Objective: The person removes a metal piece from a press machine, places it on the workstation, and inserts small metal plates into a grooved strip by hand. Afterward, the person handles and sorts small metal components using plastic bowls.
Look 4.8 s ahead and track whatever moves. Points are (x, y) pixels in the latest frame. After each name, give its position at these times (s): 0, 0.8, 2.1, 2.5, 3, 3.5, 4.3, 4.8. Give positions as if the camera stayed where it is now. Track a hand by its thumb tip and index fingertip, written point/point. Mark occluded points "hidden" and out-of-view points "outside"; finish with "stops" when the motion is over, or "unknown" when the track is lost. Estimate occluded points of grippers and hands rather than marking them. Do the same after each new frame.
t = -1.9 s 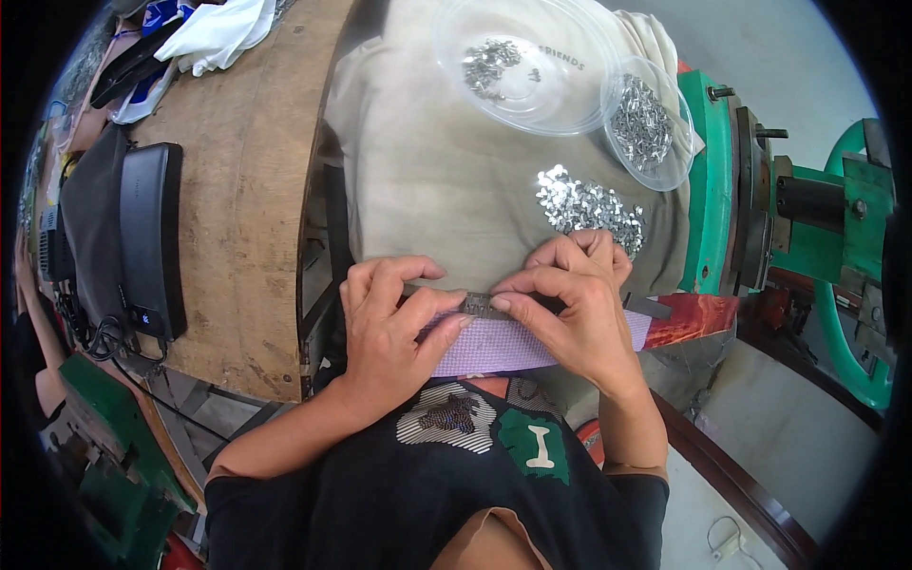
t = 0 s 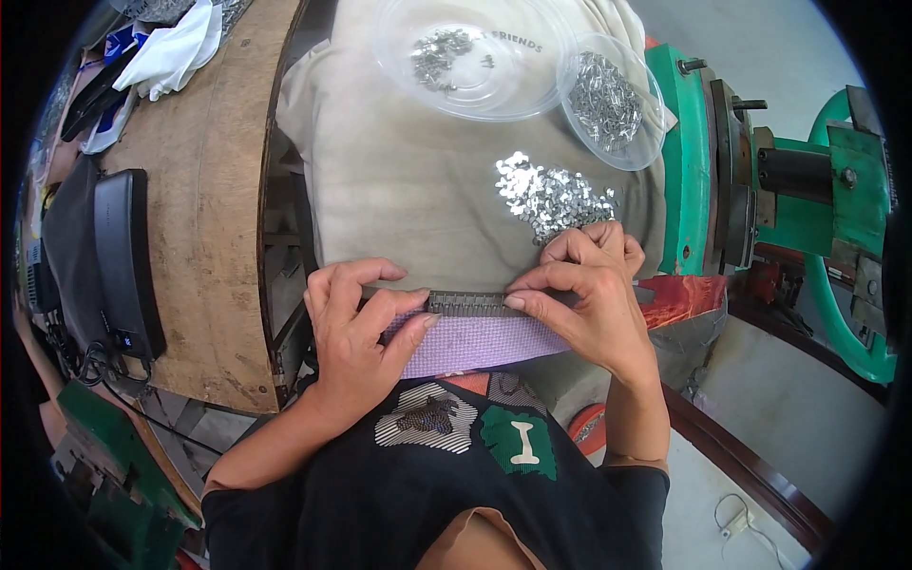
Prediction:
left hand: (419, 322)/(410, 302) (408, 327)/(401, 306) (406, 339)/(401, 315) (413, 338)/(405, 311) unknown
right hand: (515, 310)/(522, 292) (608, 251)/(617, 233) (634, 195)/(643, 189) (545, 318)/(549, 307) (527, 313)/(533, 302) (636, 226)/(643, 220) (626, 207)/(635, 202) (563, 308)/(562, 299)

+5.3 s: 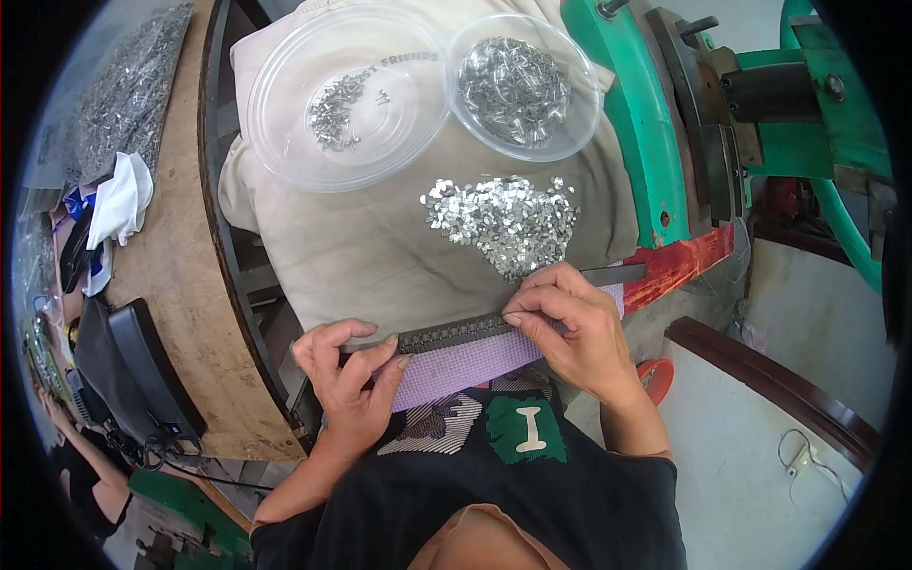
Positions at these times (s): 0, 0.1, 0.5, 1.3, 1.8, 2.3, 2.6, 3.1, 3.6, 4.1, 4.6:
dark grooved metal strip: (442, 336) (442, 336) (449, 335) (442, 331) (436, 322) (442, 320) (451, 324) (437, 327) (457, 325) (464, 340) (618, 302)
smooth flat metal cover bar: (614, 274) (614, 274) (614, 274) (611, 270) (608, 263) (614, 283) (528, 322) (447, 337) (460, 336) (469, 348) (633, 303)
left hand: (400, 363)/(390, 348) (400, 363)/(390, 348) (407, 362)/(396, 347) (406, 352)/(395, 342) (399, 348)/(387, 337) (403, 346)/(390, 329) (402, 344)/(391, 334) (410, 349)/(395, 349) (416, 355)/(401, 353) (411, 372)/(411, 347) (554, 298)/(581, 274)
right hand: (514, 319)/(515, 308) (513, 318)/(514, 307) (531, 322)/(525, 307) (635, 279)/(647, 260) (623, 281)/(632, 255) (613, 299)/(624, 275) (552, 331)/(558, 304) (497, 346)/(489, 318) (513, 341)/(515, 305) (517, 346)/(521, 319) (625, 327)/(648, 310)

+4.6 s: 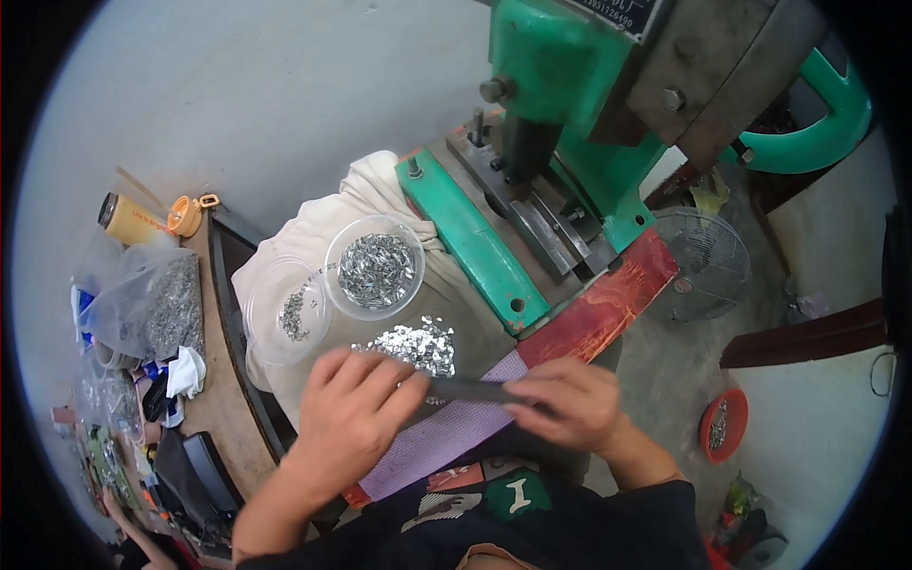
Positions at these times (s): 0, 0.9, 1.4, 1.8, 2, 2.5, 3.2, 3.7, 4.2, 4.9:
dark grooved metal strip: (465, 390) (607, 296) (597, 293) (561, 247) (564, 233) (577, 239) (550, 233) (550, 233) (551, 237) (533, 210)
smooth flat metal cover bar: (467, 388) (610, 296) (600, 292) (565, 245) (569, 230) (579, 233) (553, 228) (553, 228) (554, 232) (536, 205)
green press handwheel: (791, 107) (791, 107) (791, 107) (791, 107) (791, 107) (791, 107) (791, 107) (808, 97) (808, 89) (820, 91)
sliding steel die holder: (553, 231) (553, 231) (553, 231) (553, 231) (553, 231) (553, 231) (553, 231) (548, 239) (548, 243) (539, 218)
left hand: (409, 401)/(416, 380) (575, 270)/(574, 262) (558, 269)/(562, 258) (531, 287)/(560, 247) (538, 288)/(567, 243) (559, 282)/(567, 241) (546, 299)/(514, 212) (553, 284)/(502, 206) (553, 286)/(503, 212) (539, 243)/(487, 177)
right hand: (511, 405)/(514, 386) (611, 320)/(626, 305) (596, 314)/(611, 296) (573, 281)/(583, 258) (595, 223)/(585, 211) (599, 200)/(592, 191) (742, 198)/(744, 174) (846, 127)/(821, 116) (853, 130)/(830, 116) unknown

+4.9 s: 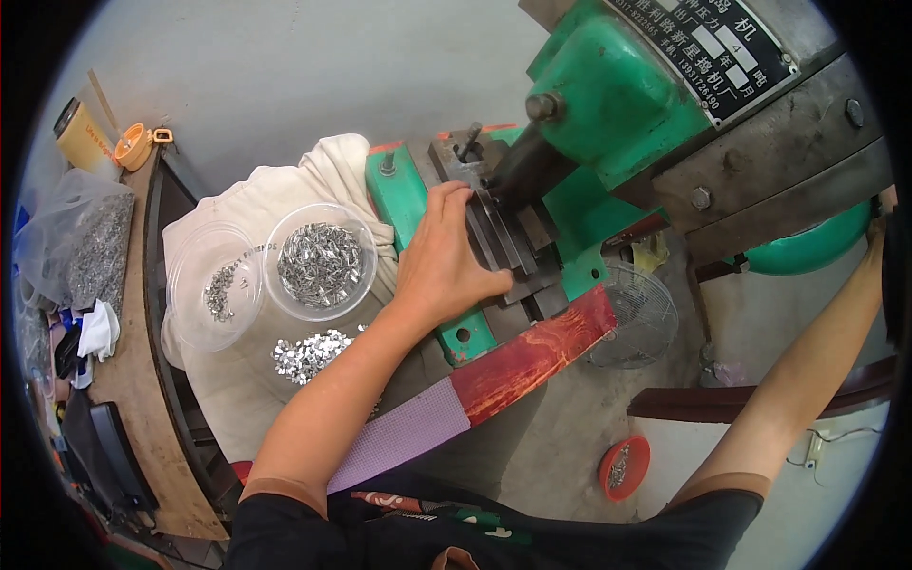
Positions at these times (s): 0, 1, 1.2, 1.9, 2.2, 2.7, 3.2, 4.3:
dark grooved metal strip: (503, 241) (501, 224) (500, 226) (499, 221) (501, 228) (501, 249) (511, 279) (533, 273)
smooth flat metal cover bar: (507, 237) (505, 221) (504, 223) (503, 218) (505, 225) (505, 245) (515, 276) (537, 269)
green press handwheel: (805, 207) (799, 212) (799, 215) (807, 214) (801, 217) (786, 211) (795, 209) (750, 229)
sliding steel die holder: (506, 251) (506, 233) (506, 235) (505, 230) (507, 238) (504, 257) (507, 283) (529, 282)
left hand: (499, 274)/(464, 194) (502, 261)/(467, 183) (504, 264)/(468, 183) (505, 263)/(467, 183) (502, 262)/(467, 183) (493, 282)/(468, 200) (495, 325)/(470, 238) (527, 323)/(500, 223)

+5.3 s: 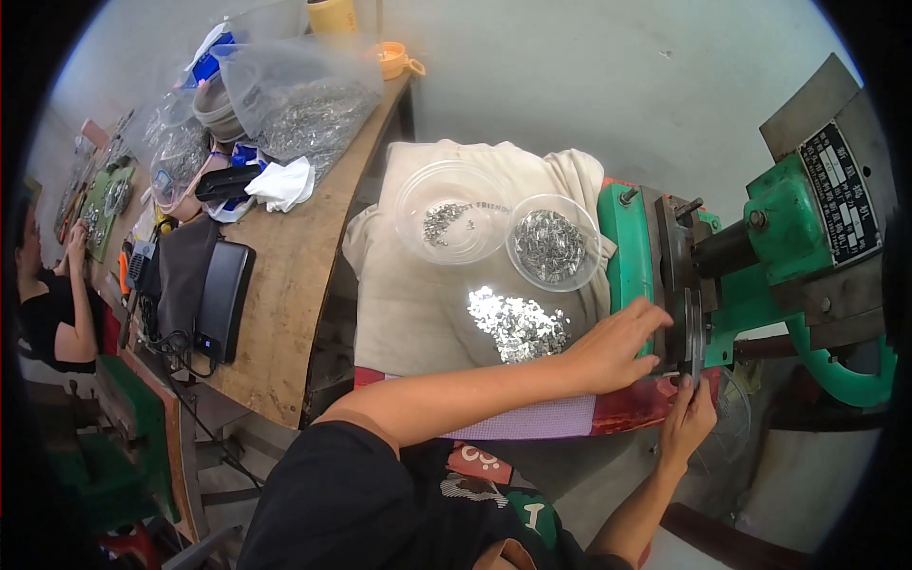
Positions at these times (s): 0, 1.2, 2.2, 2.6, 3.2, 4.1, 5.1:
dark grooved metal strip: (691, 335) (473, 163) (478, 396) (492, 410) (496, 409) (492, 409) (478, 407)
smooth flat metal cover bar: (695, 335) (495, 203) (578, 391) (587, 387) stops
left hand: (648, 367)/(664, 322) (455, 191)/(469, 176) (441, 409)/(443, 387) (455, 423)/(461, 402) (464, 394)/(468, 384) (454, 395)/(458, 383) (467, 361)/(470, 346)
right hand: (685, 378)/(681, 391) (518, 193)/(516, 184) (596, 400)/(613, 389) (537, 408)/(542, 393) (539, 394)/(544, 383) (537, 413)/(541, 401) (502, 396)/(508, 384)

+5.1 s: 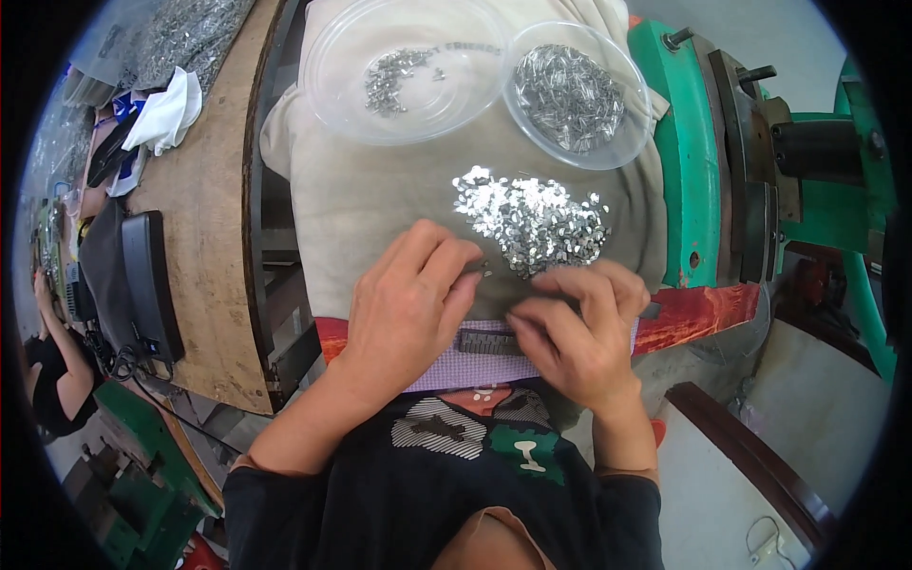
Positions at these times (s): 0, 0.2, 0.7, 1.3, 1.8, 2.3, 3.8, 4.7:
left hand: (466, 280)/(468, 260) (470, 273)/(475, 259) (449, 344)/(452, 329) (461, 360)/(464, 338) (453, 364)/(455, 336) (452, 359)/(457, 346) (463, 359)/(463, 343) (468, 369)/(466, 338)
right hand: (520, 324)/(529, 311) (507, 360)/(510, 348) (493, 289)/(505, 277) (500, 362)/(502, 348) (519, 299)/(523, 288) (520, 298)/(528, 288) (519, 353)/(520, 342) (533, 300)/(538, 294)

